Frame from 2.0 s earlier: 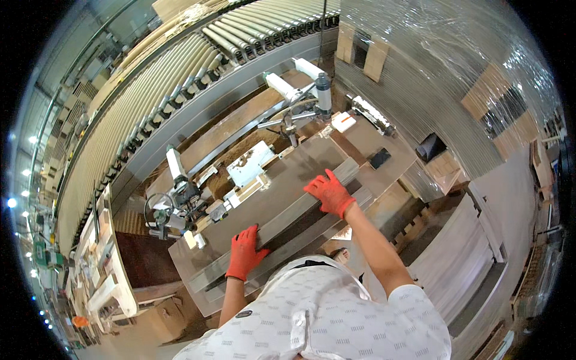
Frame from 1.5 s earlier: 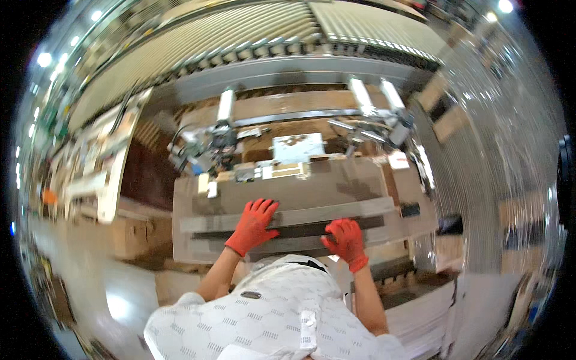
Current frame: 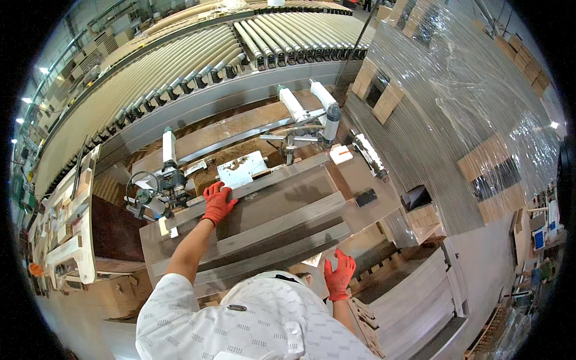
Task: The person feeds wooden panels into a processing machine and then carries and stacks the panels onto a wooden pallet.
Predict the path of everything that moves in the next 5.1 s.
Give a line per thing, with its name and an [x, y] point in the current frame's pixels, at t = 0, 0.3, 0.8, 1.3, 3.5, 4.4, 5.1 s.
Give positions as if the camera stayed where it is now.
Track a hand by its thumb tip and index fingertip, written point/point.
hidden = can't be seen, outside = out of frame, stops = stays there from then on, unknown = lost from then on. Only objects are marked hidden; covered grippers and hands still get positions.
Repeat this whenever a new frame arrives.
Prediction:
long grey wooden strip: [248, 188] [252, 185] [255, 183] [248, 187] [245, 188] [242, 182] [252, 176]
left hand: [236, 202]/[229, 190] [240, 197]/[233, 187] [251, 192]/[233, 189] [251, 195]/[235, 191] [258, 192]/[242, 186] [245, 191]/[238, 182] [237, 188]/[234, 179]
right hand: [326, 262]/[336, 251] [330, 267]/[341, 258] [285, 265]/[286, 248] [283, 262]/[285, 243] [293, 250]/[294, 237] [284, 250]/[282, 239] [283, 250]/[281, 238]

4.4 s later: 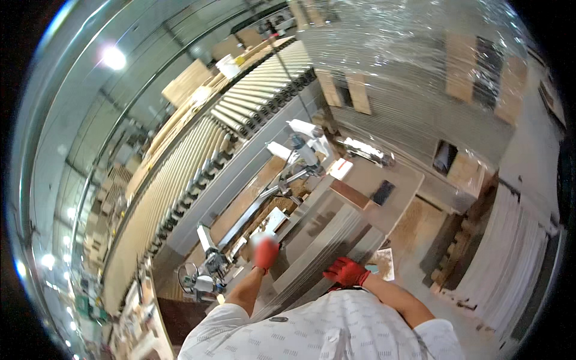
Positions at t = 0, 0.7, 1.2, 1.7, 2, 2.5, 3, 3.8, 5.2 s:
long grey wooden strip: [280, 236] [285, 228] [295, 228] [301, 271] [304, 267] [308, 271] [312, 282] [321, 284] [321, 284]
long grey wooden strip: [326, 282] [326, 282] [326, 282] [326, 282] [326, 282] [326, 282] [326, 282] [304, 309] [288, 242]
left hand: [285, 242]/[276, 237] [277, 243]/[271, 236] [294, 244]/[282, 229] [284, 295]/[276, 278] [287, 293]/[278, 277] [289, 293]/[281, 278] [292, 293]/[285, 278] [302, 314]/[288, 294] [279, 254]/[270, 247]
right hand: [335, 279]/[329, 270] [334, 279]/[328, 270] [335, 289]/[331, 271] [335, 290]/[330, 270] [336, 289]/[330, 270] [340, 289]/[335, 271] [343, 290]/[340, 269] [344, 276]/[342, 252] [341, 273]/[343, 260]

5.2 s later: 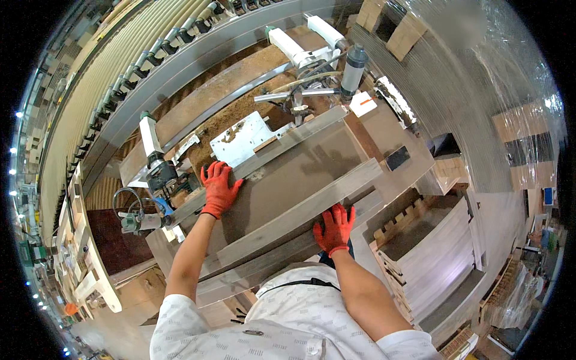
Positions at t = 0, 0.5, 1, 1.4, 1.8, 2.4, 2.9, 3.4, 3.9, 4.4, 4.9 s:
long grey wooden strip: [252, 164] [254, 164] [252, 163] [243, 151] [248, 145] [248, 142] [251, 152] [250, 159] [251, 159] [258, 159] [260, 149]
left hand: [241, 180]/[231, 169] [260, 170]/[244, 164] [262, 167]/[246, 162] [249, 162]/[234, 152] [246, 156]/[233, 147] [249, 159]/[234, 152] [259, 164]/[243, 159] [262, 165]/[245, 160] [264, 164]/[247, 158] [269, 165]/[252, 160] [270, 161]/[253, 147]
right hand: [316, 225]/[322, 210] [319, 225]/[327, 210] [319, 222]/[324, 211] outside outside outside outside [309, 325]/[288, 314] [323, 240]/[320, 223] [327, 234]/[322, 217] [326, 230]/[322, 211]

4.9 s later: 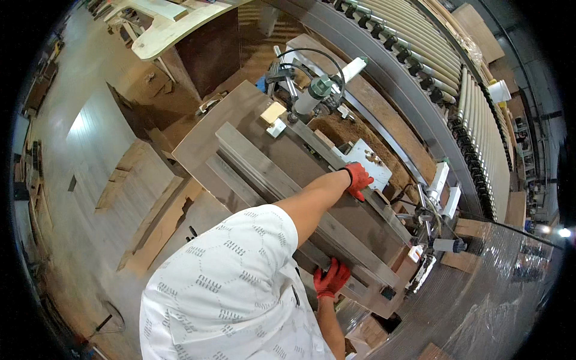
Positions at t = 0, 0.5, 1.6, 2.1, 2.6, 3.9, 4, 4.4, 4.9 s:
long grey wooden strip: [360, 184] [364, 188] [313, 209] [324, 221] [324, 221] [321, 220] [320, 220] [318, 219] [313, 216]
stack of grey wooden strips: [319, 228] [319, 228] [319, 228] [329, 240] [317, 227] [313, 222] [312, 222] [309, 221] [305, 218]
left hand: [360, 201]/[365, 181] [361, 200]/[367, 184] [316, 242]/[331, 220] [280, 202]/[304, 189] [244, 141]/[255, 118] [213, 115]/[222, 113] [214, 117]/[221, 113] [203, 114]/[225, 117] [205, 116]/[221, 118]
right hand: [318, 268]/[335, 259] [312, 264]/[331, 254] [312, 266]/[329, 263] [352, 262]/[365, 246] [383, 266]/[399, 261] [399, 282]/[393, 272] [398, 282]/[392, 272] [396, 287]/[391, 274] [389, 288]/[390, 272]

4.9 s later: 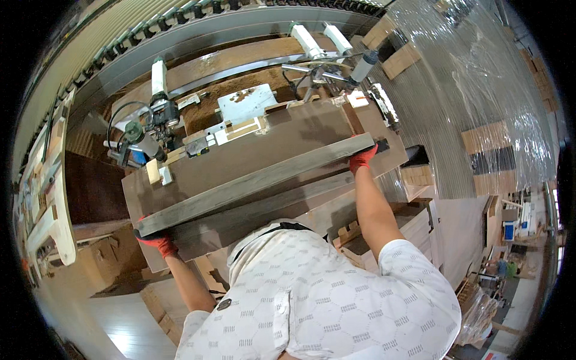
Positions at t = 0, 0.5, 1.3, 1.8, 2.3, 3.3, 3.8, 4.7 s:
long grey wooden strip: [264, 206] [264, 207] [287, 176] [251, 129] [240, 124] [255, 127] [247, 120] [243, 130]
left hand: [136, 229]/[142, 216] [150, 248]/[135, 241] [271, 212]/[260, 187] [246, 146]/[234, 134] [231, 139]/[226, 125] [257, 132]/[244, 126] [251, 128]/[237, 122] [258, 132]/[242, 126]
right hand: [376, 142]/[361, 132] [312, 195]/[318, 179] [332, 177]/[343, 160] [333, 163]/[343, 158] [330, 166]/[340, 161] [334, 167]/[345, 162] [345, 163]/[353, 154] [355, 164]/[360, 159]

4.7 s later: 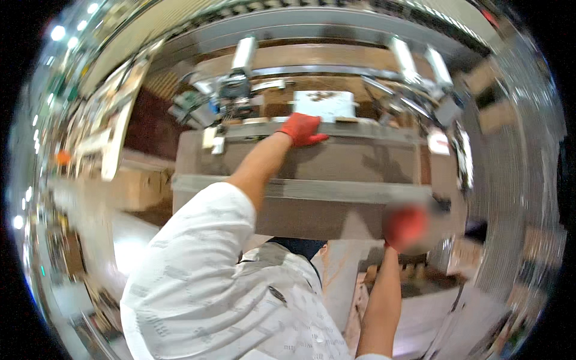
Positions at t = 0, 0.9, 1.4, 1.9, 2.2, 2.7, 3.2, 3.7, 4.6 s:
long grey wooden strip: [317, 130] [320, 131] [321, 128] [321, 129] [327, 128] [330, 126] [324, 125] [337, 145] [296, 183]
left hand: [327, 138]/[314, 126] [333, 138]/[320, 125] [333, 139]/[320, 125] [328, 139]/[316, 127] [327, 138]/[318, 126] [322, 134]/[322, 120] [315, 134]/[316, 119] [332, 156]/[337, 138] [273, 192]/[276, 174]
right hand: [410, 213]/[418, 211] [421, 216]/[425, 213] [413, 211]/[422, 205] [409, 216]/[418, 215] [404, 213]/[416, 209] [406, 210]/[411, 210] [406, 211]/[410, 207] [406, 209]/[409, 210] [439, 185]/[436, 178]

